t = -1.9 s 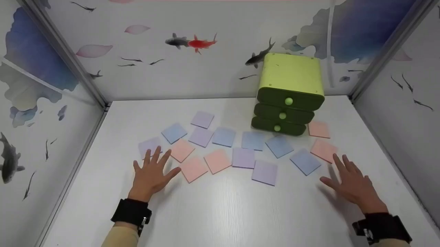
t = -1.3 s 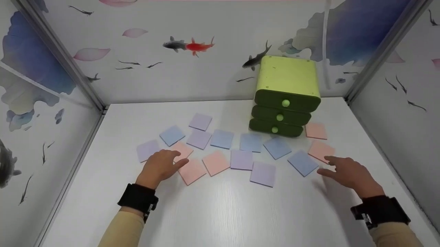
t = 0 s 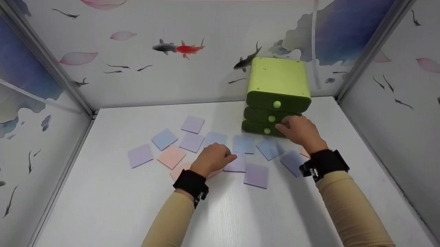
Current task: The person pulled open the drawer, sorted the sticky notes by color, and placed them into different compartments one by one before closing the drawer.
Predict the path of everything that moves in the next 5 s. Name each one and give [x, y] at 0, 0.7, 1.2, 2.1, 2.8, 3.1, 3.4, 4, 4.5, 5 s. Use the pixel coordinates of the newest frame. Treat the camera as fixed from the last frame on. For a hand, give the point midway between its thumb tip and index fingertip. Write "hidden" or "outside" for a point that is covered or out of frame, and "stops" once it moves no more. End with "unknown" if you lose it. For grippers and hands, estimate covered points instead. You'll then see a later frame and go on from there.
green drawer with round knob: [278, 103] [278, 102] [278, 101] [278, 108] [278, 113] [278, 115] [279, 118] stops
left hand: [236, 159] [245, 153] [245, 154] [251, 156] [255, 157] [251, 160] [246, 163] [235, 163] [230, 163] [225, 163]
right hand: [283, 130] [279, 111] [281, 110] [282, 117] [282, 125] [282, 129] [282, 133] [282, 137] stops

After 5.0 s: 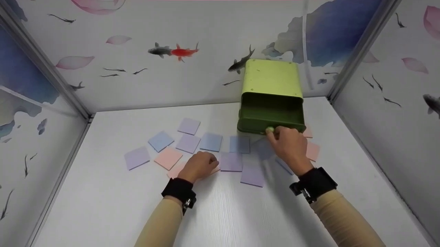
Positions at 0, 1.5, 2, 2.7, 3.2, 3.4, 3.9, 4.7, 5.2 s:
purple sticky note pad: [232, 162] [232, 162] [235, 162] [232, 163] [228, 153] [226, 144] [226, 111] [252, 103] [259, 111]
left hand: [221, 163] [234, 165] [234, 165] [234, 154] [229, 142] [228, 134] [226, 102] [254, 93] [258, 105]
right hand: [273, 136] [276, 170] [276, 171] [284, 165] [312, 147] [317, 127] [306, 101] [299, 102] [299, 102]

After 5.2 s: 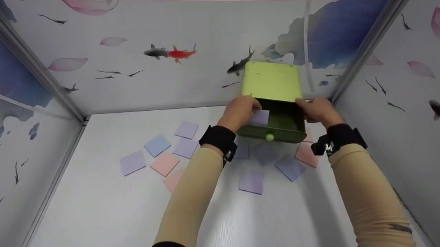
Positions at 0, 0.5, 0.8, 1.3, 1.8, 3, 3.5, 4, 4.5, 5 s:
left hand: [258, 110] [258, 116] [258, 117] [258, 114] [237, 113] [190, 152] unknown

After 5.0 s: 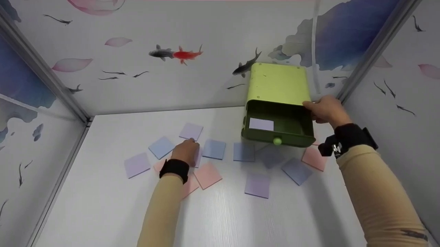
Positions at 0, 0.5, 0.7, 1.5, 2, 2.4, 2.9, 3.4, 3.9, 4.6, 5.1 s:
purple sticky note pad: [197, 158] [196, 160] [196, 159] [197, 150] [207, 137] [223, 123] [248, 111] [264, 113] [267, 121] [267, 123] [270, 123]
left hand: [199, 156] [201, 148] [201, 146] [202, 136] [213, 122] [228, 109] [252, 97] [270, 101] [269, 112] [269, 116] [273, 116]

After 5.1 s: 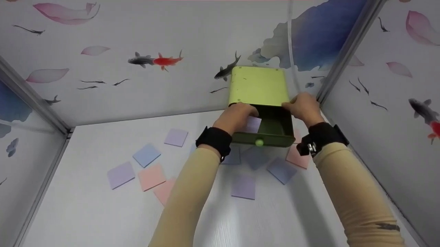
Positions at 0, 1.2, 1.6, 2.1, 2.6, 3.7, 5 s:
purple sticky note pad: [121, 175] [121, 175] [121, 175] [121, 175] [121, 175] [124, 174] [127, 183]
left hand: [254, 117] [250, 123] [239, 117] [203, 133] [166, 150] [130, 173] [129, 169]

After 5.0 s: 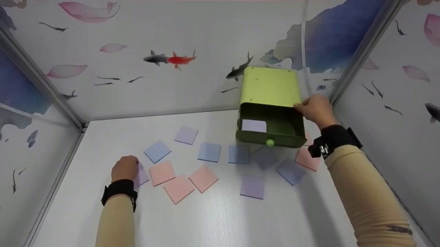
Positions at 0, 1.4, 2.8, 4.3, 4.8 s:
purple sticky note pad: [140, 176] [148, 162] [203, 140] [281, 118] [295, 126]
left hand: [141, 164] [151, 145] [205, 124] [279, 107] [291, 119]

